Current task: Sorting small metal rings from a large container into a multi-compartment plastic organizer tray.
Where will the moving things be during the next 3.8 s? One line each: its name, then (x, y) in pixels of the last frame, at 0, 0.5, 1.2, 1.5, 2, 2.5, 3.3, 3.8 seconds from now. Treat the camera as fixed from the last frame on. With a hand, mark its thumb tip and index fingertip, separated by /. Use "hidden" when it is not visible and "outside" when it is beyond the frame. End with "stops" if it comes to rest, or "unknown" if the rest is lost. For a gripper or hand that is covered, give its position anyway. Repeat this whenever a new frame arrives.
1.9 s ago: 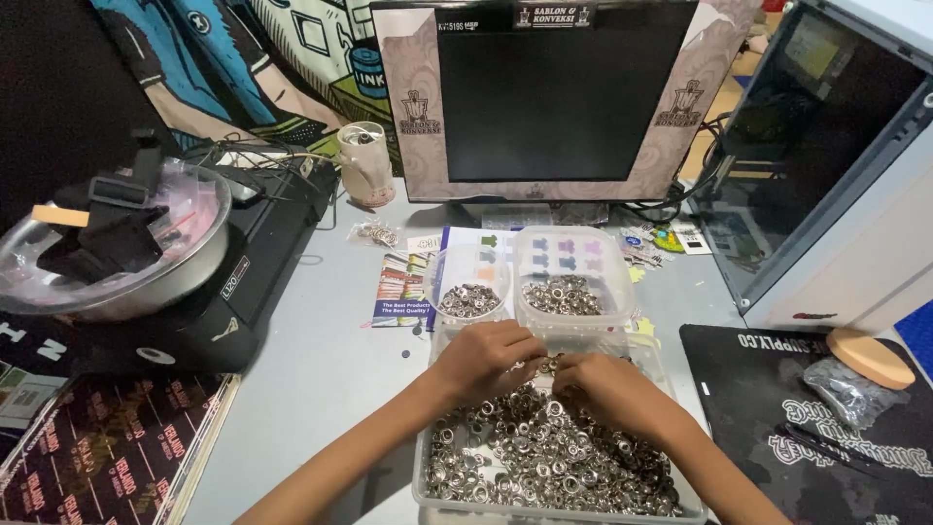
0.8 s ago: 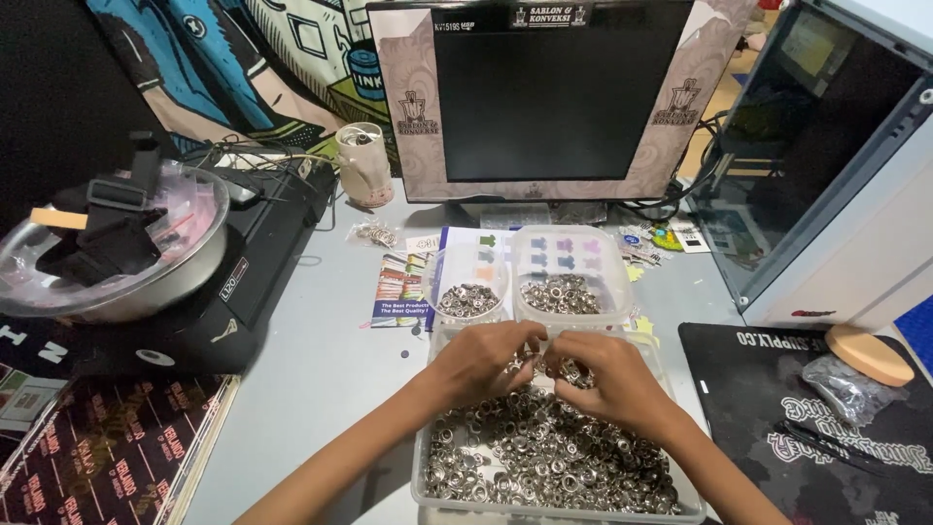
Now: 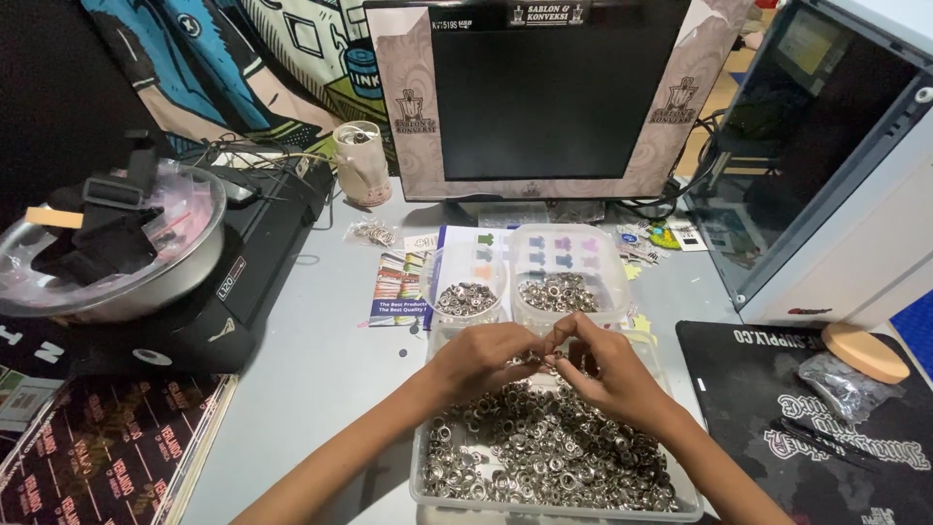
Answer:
small silver metal ring: (550, 357) (493, 300) hidden hidden hidden hidden hidden hidden
small silver metal ring: hidden hidden hidden hidden hidden (531, 365) (531, 346) (539, 342)
left hand: (541, 367)/(540, 353) (492, 306)/(494, 298) (500, 304)/(501, 297) (544, 364)/(542, 356) (537, 356)/(537, 347) (534, 347)/(532, 336) (532, 352)/(530, 341) (545, 356)/(539, 336)
right hand: (556, 366)/(550, 350) (565, 381)/(545, 354) (580, 382)/(569, 372) (578, 399)/(595, 428) (514, 492)/(489, 430) (526, 393)/(512, 387) (532, 353)/(532, 350) (542, 345)/(542, 347)

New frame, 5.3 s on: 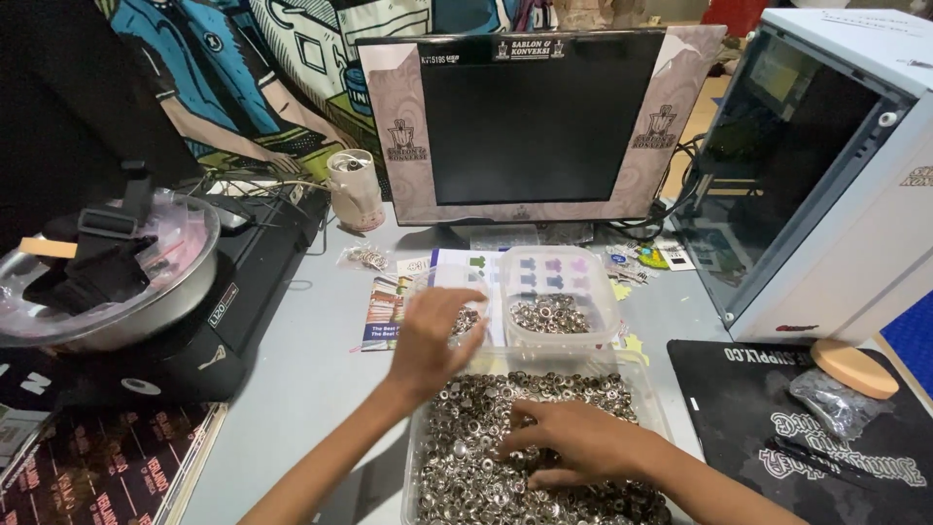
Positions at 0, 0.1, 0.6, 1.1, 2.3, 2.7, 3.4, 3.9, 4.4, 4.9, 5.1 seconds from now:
small silver metal ring: hidden hidden (522, 387) (527, 366) (522, 370) (513, 352) hidden hidden hidden hidden hidden
small silver metal ring: hidden hidden hidden hidden hidden hidden hidden (532, 375) (529, 373) (475, 311) hidden
left hand: (486, 322)/(487, 299) (507, 345)/(509, 330) (526, 381)/(532, 360) (532, 383)/(527, 360) (524, 375)/(523, 365) (515, 360)/(511, 350) (450, 300)/(458, 285) (531, 388)/(537, 357) (524, 381)/(530, 361) (476, 318)/(475, 305) (461, 304)/(462, 281)
right hand: (527, 484)/(502, 460) (533, 472)/(518, 455) (520, 406)/(510, 398) (534, 375)/(526, 365) (524, 384)/(519, 373) (526, 492)/(511, 469) (530, 454)/(527, 461) (530, 384)/(522, 371) (531, 379)/(525, 369) (505, 469)/(491, 436) (519, 508)/(481, 476)

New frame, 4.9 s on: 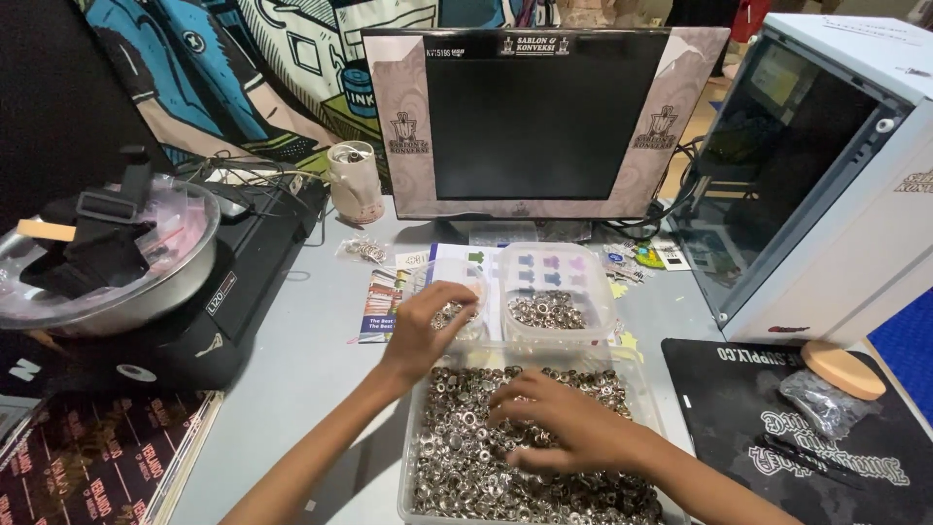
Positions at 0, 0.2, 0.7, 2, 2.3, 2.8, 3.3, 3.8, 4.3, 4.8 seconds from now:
handful of silver metal rings: hidden hidden hidden (524, 471) (526, 443) (514, 396) hidden hidden hidden hidden
small silver metal ring: hidden hidden hidden hidden hidden hidden (529, 406) (517, 378) stops
left hand: (476, 312)/(475, 299) (461, 298)/(462, 275) (510, 358)/(513, 350) (513, 521)/(481, 441) (534, 486)/(512, 418) (522, 425)/(522, 390) (518, 411)/(516, 402) (515, 377)/(517, 371) (514, 372)/(518, 363) (522, 391)/(523, 369)
right hand: (503, 461)/(488, 429) (516, 498)/(478, 467) (562, 468)/(549, 473) (557, 498)/(546, 452) (526, 468)/(521, 427) (526, 395)/(511, 376) (527, 410)/(505, 384) (524, 387)/(510, 384) (523, 381)/(518, 384) (529, 378)/(522, 363)

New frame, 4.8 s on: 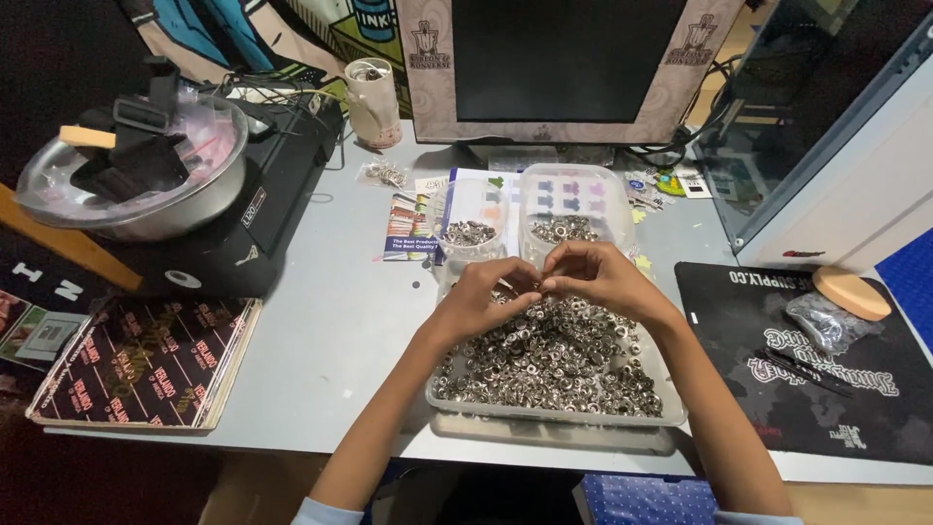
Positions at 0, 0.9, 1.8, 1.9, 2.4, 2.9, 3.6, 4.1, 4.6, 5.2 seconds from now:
small silver metal ring: hidden hidden hidden hidden (539, 301) (527, 284) hidden hidden hidden hidden
left hand: (538, 299)/(540, 280) (538, 302)/(540, 290) (502, 268)/(515, 269) (504, 275)/(516, 275) (512, 284)/(523, 274) (520, 288)/(528, 269) (472, 238)/(473, 211) (475, 246)/(478, 225) (477, 248)/(479, 231) (483, 255)/(490, 245)
right hand: (545, 286)/(540, 273) (544, 298)/(542, 274) (553, 348)/(539, 328) (546, 346)/(532, 323) (545, 311)/(534, 300) (536, 300)/(525, 280) (537, 315)/(532, 308) (503, 370)/(488, 333) (594, 354)/(575, 357) (556, 346)/(547, 334)

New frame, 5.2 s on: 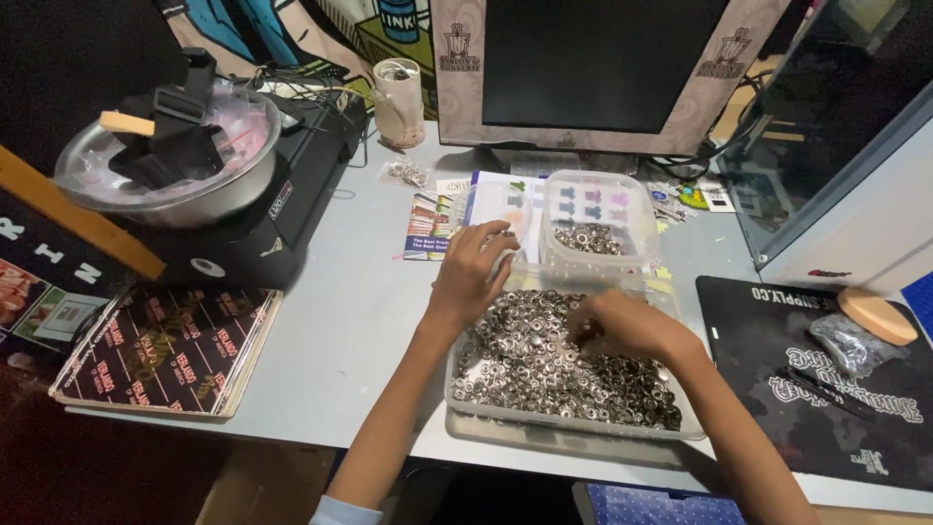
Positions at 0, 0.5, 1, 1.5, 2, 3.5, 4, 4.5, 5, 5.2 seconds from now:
small silver metal ring: hidden (555, 306) (581, 262) hidden hidden hidden hidden hidden hidden hidden
small silver metal ring: hidden hidden hidden hidden hidden (554, 308) (561, 312) (542, 291) (475, 221) hidden
left hand: (508, 259)/(515, 250) (540, 295)/(548, 283) (519, 326)/(529, 311) (516, 322)/(522, 312) (514, 315)/(524, 309) (545, 313)/(551, 302) (551, 319)/(552, 303) (539, 298)/(541, 293) (469, 229)/(474, 224) (466, 228)/(477, 219)
right hand: (577, 355)/(568, 342) (560, 313)/(553, 305) (585, 272)/(578, 257) (593, 269)/(592, 251) (601, 348)/(586, 313) (566, 312)/(554, 297) (571, 319)/(567, 304) (576, 318)/(567, 301) (600, 359)/(588, 340) (601, 358)/(592, 344)

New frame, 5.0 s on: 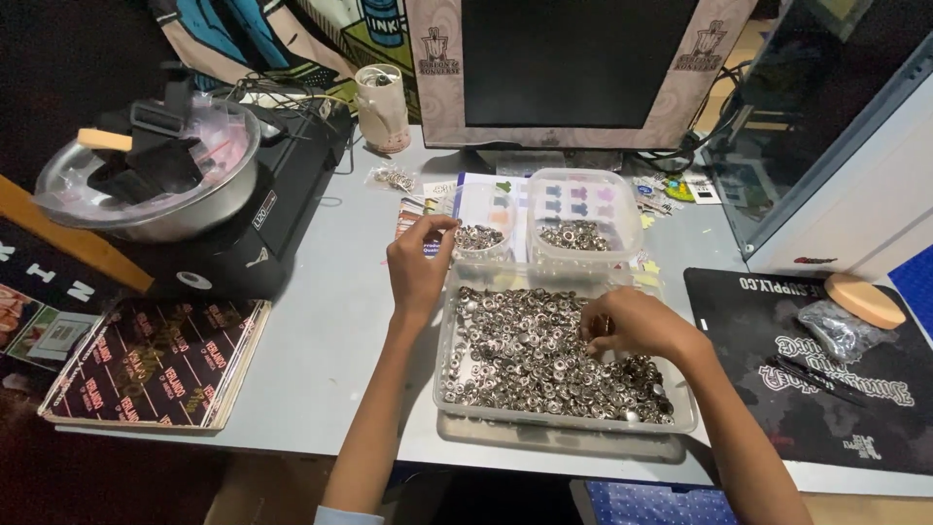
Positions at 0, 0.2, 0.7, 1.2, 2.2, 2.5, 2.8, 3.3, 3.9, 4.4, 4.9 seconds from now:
small silver metal ring: hidden hidden hidden hidden hidden hidden hidden hidden (599, 341) (605, 259) hidden
left hand: (452, 232)/(456, 226) (449, 231)/(459, 221) (469, 244)/(482, 231) (496, 264)/(508, 258) (500, 275)/(510, 273) (503, 276)/(512, 273) stops
right hand: (588, 356)/(576, 337) (589, 355)/(580, 341) (605, 357)/(594, 351) (605, 359)/(597, 346) (603, 279)/(590, 265) (597, 362)/(587, 345) (595, 362)/(589, 355) (602, 369)/(593, 351) (602, 355)/(590, 342) (615, 264)/(600, 262) (584, 301)/(569, 291)

